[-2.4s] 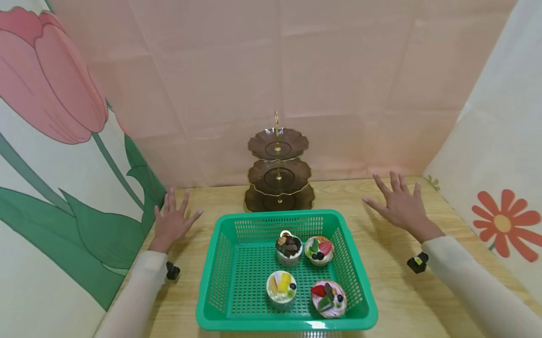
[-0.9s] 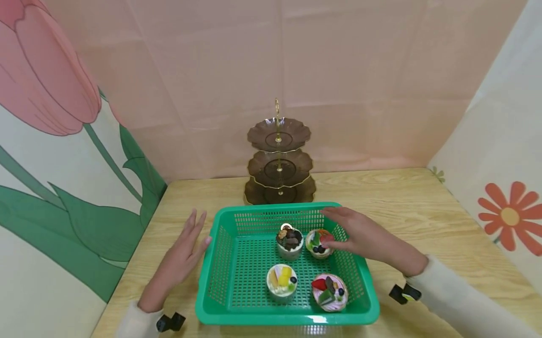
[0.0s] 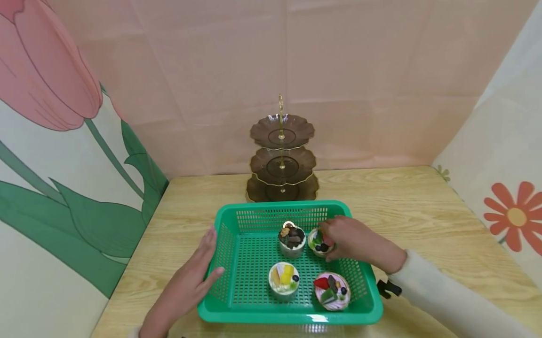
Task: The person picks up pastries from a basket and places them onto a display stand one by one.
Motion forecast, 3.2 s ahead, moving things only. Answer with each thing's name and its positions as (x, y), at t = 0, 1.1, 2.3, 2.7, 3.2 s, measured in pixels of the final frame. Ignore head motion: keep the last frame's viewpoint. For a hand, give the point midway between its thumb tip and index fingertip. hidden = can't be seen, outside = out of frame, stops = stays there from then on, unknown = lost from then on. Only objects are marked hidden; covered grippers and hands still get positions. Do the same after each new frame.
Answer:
white cream cupcake with strawberry and berries: (320, 241) (318, 241) (318, 213) (312, 187) (296, 156)
right hand: (336, 252) (330, 244) (327, 214) (322, 187) (308, 156)

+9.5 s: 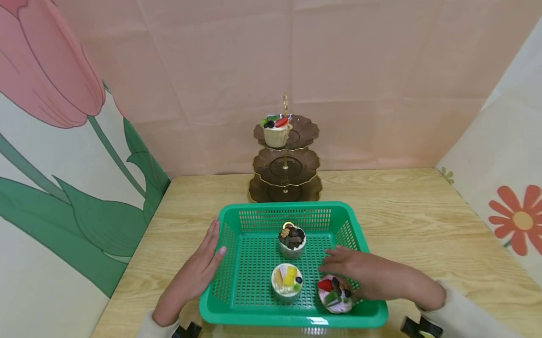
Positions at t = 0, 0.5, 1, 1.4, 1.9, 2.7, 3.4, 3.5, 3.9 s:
pink frosted fruit cupcake: (335, 294) (335, 294) (328, 290) (324, 285) (324, 265) (336, 227) (345, 164) (345, 159) (343, 139)
right hand: (345, 290) (343, 293) (338, 291) (335, 285) (332, 266) (344, 228) (356, 167) (357, 161) (354, 141)

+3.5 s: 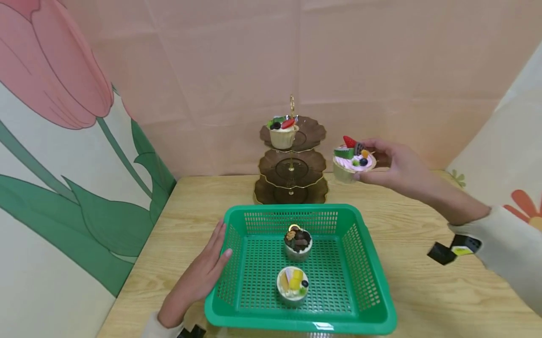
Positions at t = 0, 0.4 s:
pink frosted fruit cupcake: (353, 161) (351, 141)
right hand: (365, 163) (362, 142)

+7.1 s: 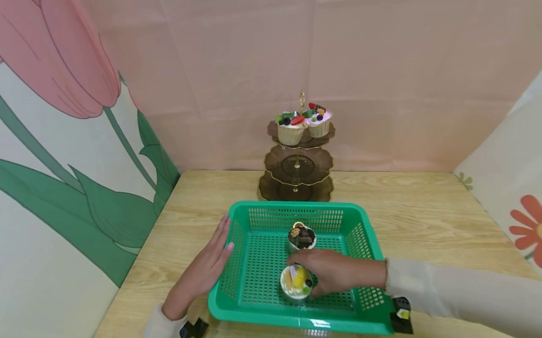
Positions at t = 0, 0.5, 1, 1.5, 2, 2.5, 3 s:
dessert cup with yellow fruit topping: (296, 283) (295, 280) (296, 242) (298, 197) (299, 175) (295, 167) hidden
right hand: (308, 283) (307, 281) (307, 242) (311, 197) (312, 173) (307, 165) unknown

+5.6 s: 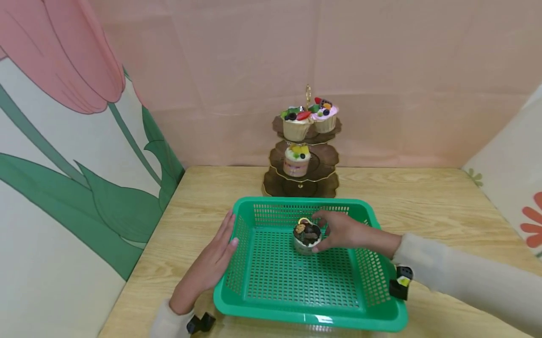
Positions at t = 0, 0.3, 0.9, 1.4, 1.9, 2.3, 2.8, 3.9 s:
chocolate-topped dessert cup: (307, 237) (307, 237) (305, 236) (300, 232) (308, 222) (321, 204) (334, 185) (339, 158)
right hand: (322, 235) (320, 238) (316, 239) (312, 232) (319, 220) (333, 202) (345, 183) (350, 159)

